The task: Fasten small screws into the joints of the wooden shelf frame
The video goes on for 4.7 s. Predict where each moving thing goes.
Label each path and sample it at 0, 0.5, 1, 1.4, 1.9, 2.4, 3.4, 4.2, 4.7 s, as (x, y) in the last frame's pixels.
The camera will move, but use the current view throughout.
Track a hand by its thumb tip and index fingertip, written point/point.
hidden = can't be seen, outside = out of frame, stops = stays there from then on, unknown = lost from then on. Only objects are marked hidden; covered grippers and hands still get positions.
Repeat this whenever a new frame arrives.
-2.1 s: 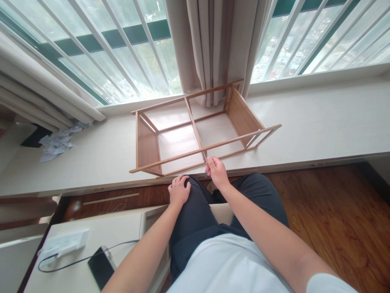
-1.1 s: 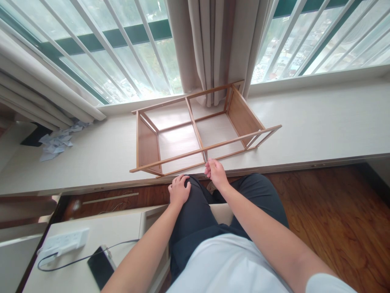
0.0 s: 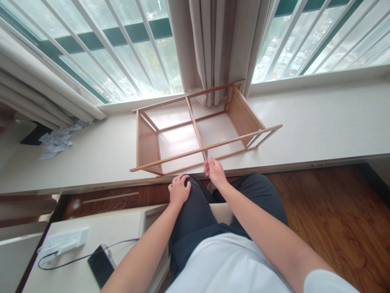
right hand: (208, 156)/(204, 166) (207, 156)/(206, 165) (204, 156)/(207, 158) (204, 156)/(206, 158) (203, 156)/(202, 161) (204, 155)/(195, 162) (204, 158)/(207, 158) (201, 161)/(204, 157) (201, 161)/(205, 159)

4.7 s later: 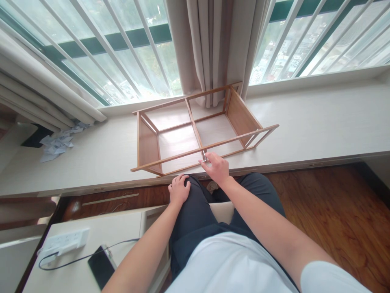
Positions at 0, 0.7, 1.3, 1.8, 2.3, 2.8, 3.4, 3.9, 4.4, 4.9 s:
right hand: (200, 160)/(204, 159) (200, 159)/(205, 159) (201, 159)/(207, 164) stops

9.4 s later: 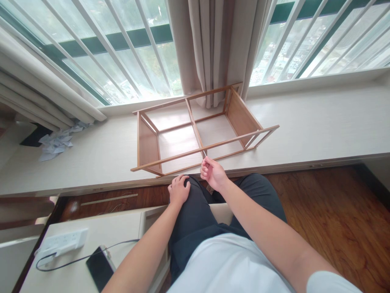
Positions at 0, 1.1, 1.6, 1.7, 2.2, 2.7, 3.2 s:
small metal hex key: (206, 159) (222, 162) (236, 168) (234, 170) stops
left hand: (188, 182)/(189, 178) (188, 182)/(189, 178) (208, 154)/(200, 155) (205, 153)/(202, 158) (201, 156)/(201, 160) (202, 161)/(198, 163) (202, 163)/(200, 165)
right hand: (204, 156)/(205, 164) (221, 166)/(221, 172) (235, 169)/(234, 176) (232, 170)/(231, 177) stops

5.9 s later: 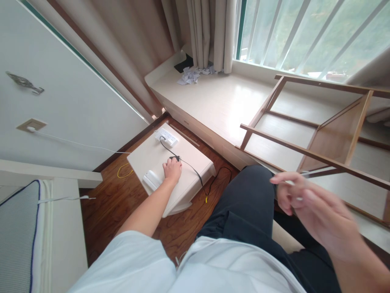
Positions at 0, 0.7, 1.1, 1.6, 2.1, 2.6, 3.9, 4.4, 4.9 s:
wooden shelf frame: (338, 138) (338, 138) (338, 138) (338, 138) (338, 138) (338, 138) (338, 138) (336, 132) (334, 131)
small metal hex key: (289, 182) (250, 195) (254, 195) (285, 191) (298, 189) (295, 179) (298, 181) (302, 187) (305, 188)
small screw: hidden hidden hidden (228, 177) (295, 180) (291, 174) (291, 175) hidden hidden
left hand: (181, 166)/(181, 167) (180, 168)/(180, 169) (181, 169)/(181, 170) (228, 175)/(229, 176) (306, 180)/(293, 177) (295, 172)/(289, 172) (291, 176)/(294, 174) (291, 177)/(300, 167) (294, 177)/(299, 169)
right hand: (307, 196)/(284, 203) (254, 200)/(255, 211) (258, 201)/(256, 210) (286, 196)/(279, 200) (301, 192)/(302, 195) (297, 185)/(295, 178) (303, 188)/(299, 182) (306, 187)/(305, 175) (307, 191)/(302, 176)

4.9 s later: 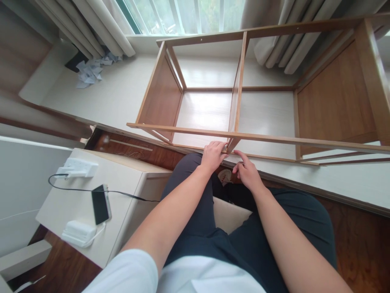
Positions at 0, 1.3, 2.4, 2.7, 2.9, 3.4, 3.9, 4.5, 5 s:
small metal hex key: (238, 164) (230, 169) (228, 167) (228, 167) (228, 167) (229, 166) stops
small screw: hidden (224, 166) (229, 161) stops
left hand: (227, 156)/(228, 146) (224, 163)/(223, 163) (234, 161)/(231, 165) stops
right hand: (239, 166)/(233, 152) (233, 167)/(230, 171) (227, 167)/(225, 173) (227, 166)/(225, 174) (227, 166)/(225, 173) (228, 166)/(226, 173) (226, 168)/(226, 172) (226, 169)/(226, 172) (231, 170)/(227, 173)

